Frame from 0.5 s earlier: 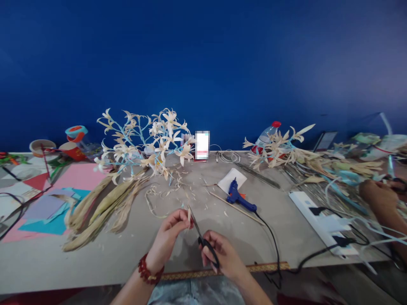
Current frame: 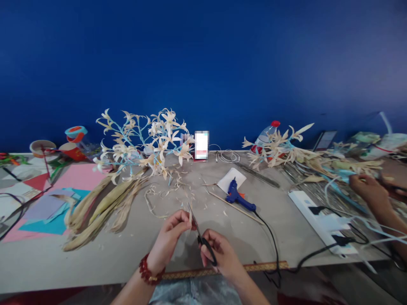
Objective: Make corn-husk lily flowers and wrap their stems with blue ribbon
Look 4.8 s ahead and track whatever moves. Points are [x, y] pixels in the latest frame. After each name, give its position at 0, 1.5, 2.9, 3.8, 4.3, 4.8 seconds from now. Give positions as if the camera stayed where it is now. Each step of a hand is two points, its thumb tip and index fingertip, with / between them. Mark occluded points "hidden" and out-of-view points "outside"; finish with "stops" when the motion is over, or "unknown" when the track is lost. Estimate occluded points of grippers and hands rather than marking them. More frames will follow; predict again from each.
black-handled scissors: [201, 237] [205, 217] [201, 243] [203, 217] [202, 218] [197, 240]
small corn-husk petal piece: [190, 218] [192, 226] [186, 222] [189, 226] [188, 232] [187, 217]
right hand: [199, 245]/[205, 247] [193, 229]/[202, 222] [197, 253]/[206, 249] [190, 229]/[199, 219] [191, 229]/[198, 224] [194, 249]/[200, 248]

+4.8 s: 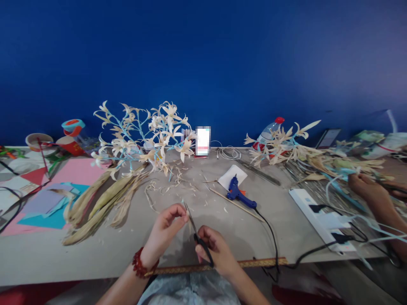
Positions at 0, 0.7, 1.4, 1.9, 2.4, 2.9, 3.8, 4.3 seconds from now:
black-handled scissors: [198, 237] [197, 238] [207, 221] [204, 227] [199, 241] [199, 240] [211, 222] [207, 218]
small corn-husk petal piece: [188, 214] [187, 216] [190, 223] [190, 222] [189, 216] [188, 214] [194, 222] [193, 224]
left hand: [188, 216]/[186, 221] [189, 217]/[185, 223] [190, 218]/[187, 223] [187, 216]/[186, 222] [183, 212]/[185, 217] [185, 213]/[186, 219] [189, 218]/[190, 222] [192, 225]/[191, 228]
right hand: [195, 246]/[200, 244] [195, 247]/[203, 247] [192, 234]/[200, 224] [200, 235]/[201, 235] [196, 252]/[201, 248] [196, 249]/[204, 248] [195, 234]/[203, 224] [192, 229]/[200, 219]

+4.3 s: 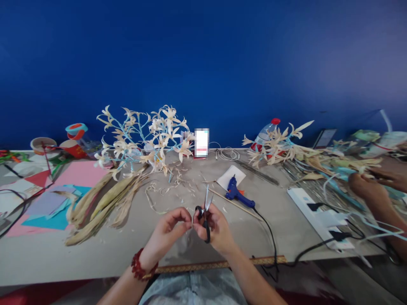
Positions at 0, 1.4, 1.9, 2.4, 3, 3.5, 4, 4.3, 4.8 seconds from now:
black-handled scissors: [205, 216] [197, 234] [201, 235] [202, 237] [210, 220] [208, 223] stops
small corn-husk petal piece: [192, 222] [188, 215] [188, 222] [187, 224] [186, 223] [189, 225] [195, 220] [188, 213] [198, 219]
right hand: [191, 227]/[199, 217] [194, 242]/[201, 244] [199, 246]/[206, 243] [197, 249]/[207, 245] [214, 228]/[219, 223] [208, 225]/[208, 219] [199, 222]/[197, 225] [204, 225]/[201, 230] [206, 223]/[203, 227]

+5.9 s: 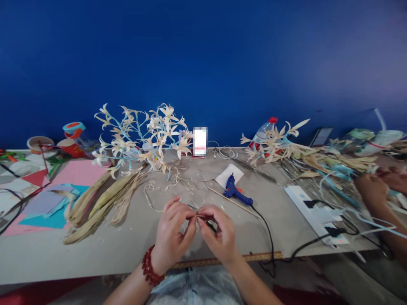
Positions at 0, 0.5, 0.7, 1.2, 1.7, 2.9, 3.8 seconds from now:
right hand: [201, 219]/[199, 220] [208, 213]/[206, 213] [199, 218]/[197, 218] [198, 217]/[197, 220] [200, 217]/[199, 220] [204, 217]/[203, 221] [200, 216]/[198, 218]

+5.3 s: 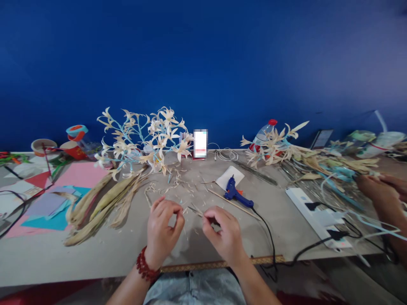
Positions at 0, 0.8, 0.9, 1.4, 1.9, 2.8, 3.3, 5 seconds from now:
small corn-husk petal piece: [184, 211] [194, 216] [194, 216] [189, 214] [181, 212] [190, 223] [189, 223] [176, 175]
left hand: [182, 214]/[187, 215] [190, 217]/[195, 221] [189, 218]/[194, 222] [184, 216]/[188, 219] [179, 214]/[182, 216] [189, 219]/[190, 225] [190, 224]/[188, 230] [176, 179]/[178, 178]
right hand: [206, 219]/[204, 223] [199, 219]/[197, 220] [202, 217]/[199, 220] [203, 215]/[201, 219] [203, 216]/[202, 219] [199, 227]/[190, 223] [197, 227]/[187, 224] [222, 215]/[218, 214]

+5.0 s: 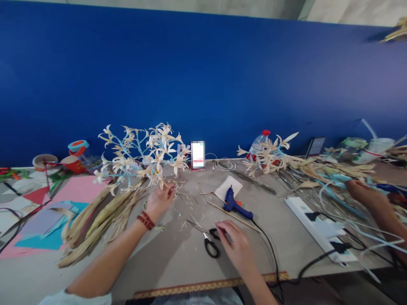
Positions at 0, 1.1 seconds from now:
left hand: [173, 191]/[175, 191] [159, 249]/[164, 253]

